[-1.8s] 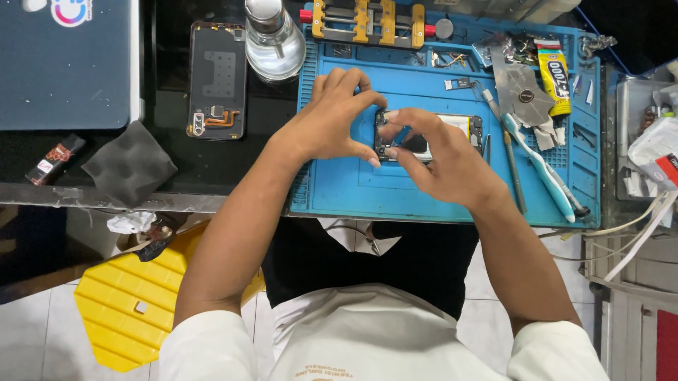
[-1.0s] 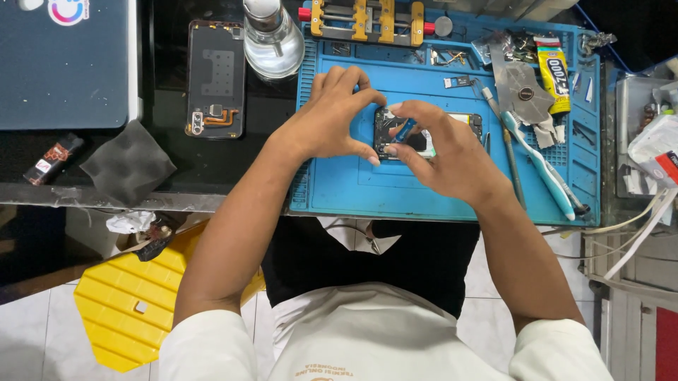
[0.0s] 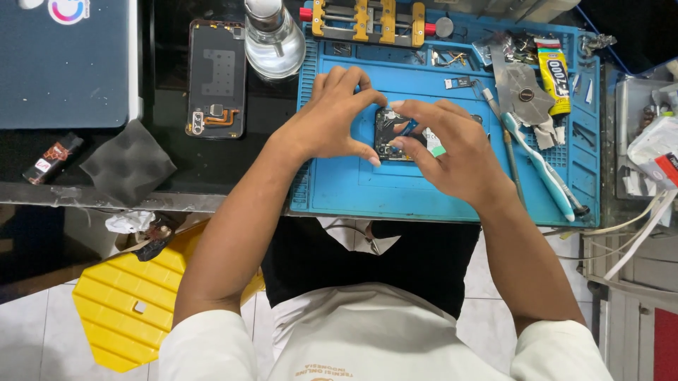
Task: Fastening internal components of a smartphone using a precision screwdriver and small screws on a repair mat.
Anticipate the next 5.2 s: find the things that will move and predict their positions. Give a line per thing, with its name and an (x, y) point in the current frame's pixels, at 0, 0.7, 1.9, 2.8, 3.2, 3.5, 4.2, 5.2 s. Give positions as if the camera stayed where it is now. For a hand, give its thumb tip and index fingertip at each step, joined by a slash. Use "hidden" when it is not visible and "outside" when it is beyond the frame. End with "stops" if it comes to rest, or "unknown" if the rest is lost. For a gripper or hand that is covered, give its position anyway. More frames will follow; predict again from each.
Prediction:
blue precision screwdriver: (408, 129) (407, 129) (439, 70) (434, 73) (435, 74) (449, 72) (442, 79) (440, 80)
left hand: (377, 170)/(383, 104) (377, 170)/(383, 105) (360, 78)/(362, 75) (343, 100)/(386, 96) (344, 101)/(387, 95) (360, 100)/(384, 91) (388, 116)/(386, 102) (387, 112)/(385, 107)
right hand: (396, 140)/(398, 110) (399, 136)/(399, 107) (424, 78)/(463, 29) (419, 80)/(456, 35) (420, 81)/(456, 36) (434, 77)/(477, 32) (423, 85)/(468, 40) (422, 88)/(465, 41)

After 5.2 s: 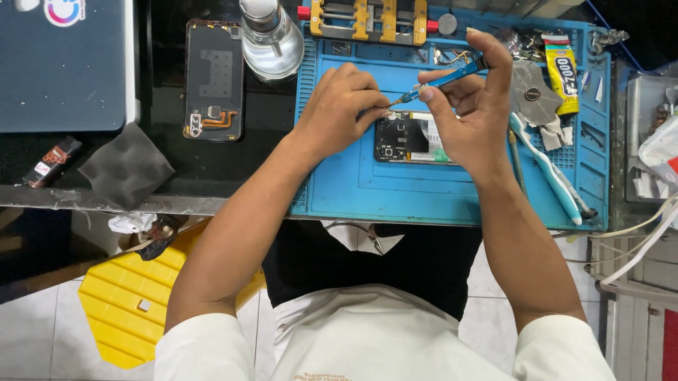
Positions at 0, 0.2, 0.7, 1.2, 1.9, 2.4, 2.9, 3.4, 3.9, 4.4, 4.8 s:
blue precision screwdriver: (441, 81) (441, 82) (465, 76) (452, 77) (444, 86) (421, 90) (417, 90) (408, 91) (402, 87) (403, 85) (407, 84)
left hand: (388, 113)/(385, 108) (387, 118)/(387, 103) (379, 141)/(382, 88) (378, 173)/(383, 110) stops
right hand: (422, 89)/(466, 41) (422, 88)/(469, 40) (448, 76)/(513, 37) (434, 84)/(496, 40) (425, 97)/(479, 55) (400, 103)/(436, 60) (395, 110)/(429, 63) (394, 111)/(402, 63) (395, 102)/(392, 65) (395, 101)/(396, 63) (394, 99)/(400, 63)

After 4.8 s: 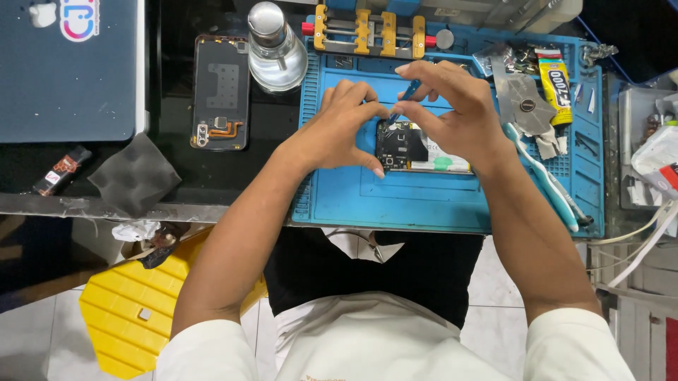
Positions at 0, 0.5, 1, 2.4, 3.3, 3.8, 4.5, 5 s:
right hand: (395, 110)/(402, 76) (399, 110)/(402, 78) (404, 103)/(402, 77) (403, 104)/(400, 78) (407, 102)/(404, 80) (404, 104)/(402, 82) (401, 104)/(401, 78) (395, 111)/(396, 81)

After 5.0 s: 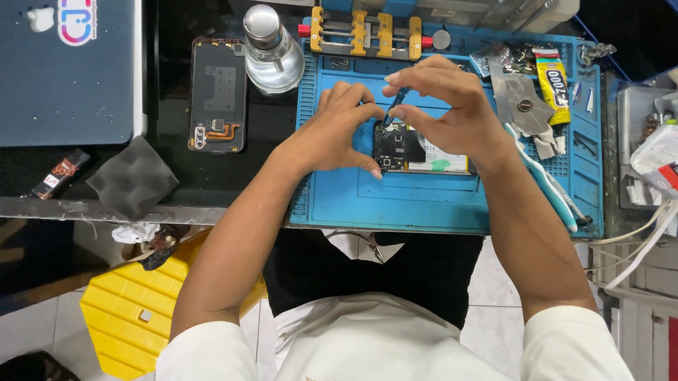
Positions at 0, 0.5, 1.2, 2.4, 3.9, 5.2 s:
blue precision screwdriver: (397, 102) (394, 101) (396, 99) (397, 101) (399, 100) (423, 75)
left hand: (378, 181)/(384, 118) (380, 181)/(383, 122) (378, 181)/(383, 120) (379, 181)/(382, 120) (380, 181)/(381, 122) (378, 130)/(379, 109)
right hand: (391, 112)/(391, 83) (384, 119)/(386, 82) (386, 119)/(388, 80) (386, 122)/(391, 83) (384, 122)/(392, 82) (406, 83)/(450, 20)

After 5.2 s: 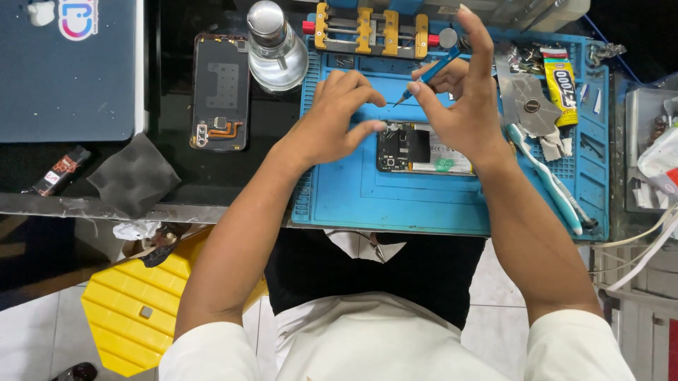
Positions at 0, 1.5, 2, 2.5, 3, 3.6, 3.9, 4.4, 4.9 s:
blue precision screwdriver: (429, 74) (423, 79) (424, 79) (424, 79) (424, 80) (423, 108) (408, 124) (402, 126) (401, 125)
left hand: (382, 129)/(382, 108) (381, 121)/(377, 116) (383, 123)/(377, 116) (384, 126)/(378, 115) (385, 130)/(379, 114) (371, 87)/(363, 91) stops
right hand: (411, 83)/(458, 18) (405, 88)/(456, 20) (406, 89)/(453, 21) (403, 91)/(452, 25) (403, 91)/(451, 26) (401, 129)/(426, 66) (392, 145)/(405, 89) (389, 147)/(397, 94) (389, 146)/(397, 96)

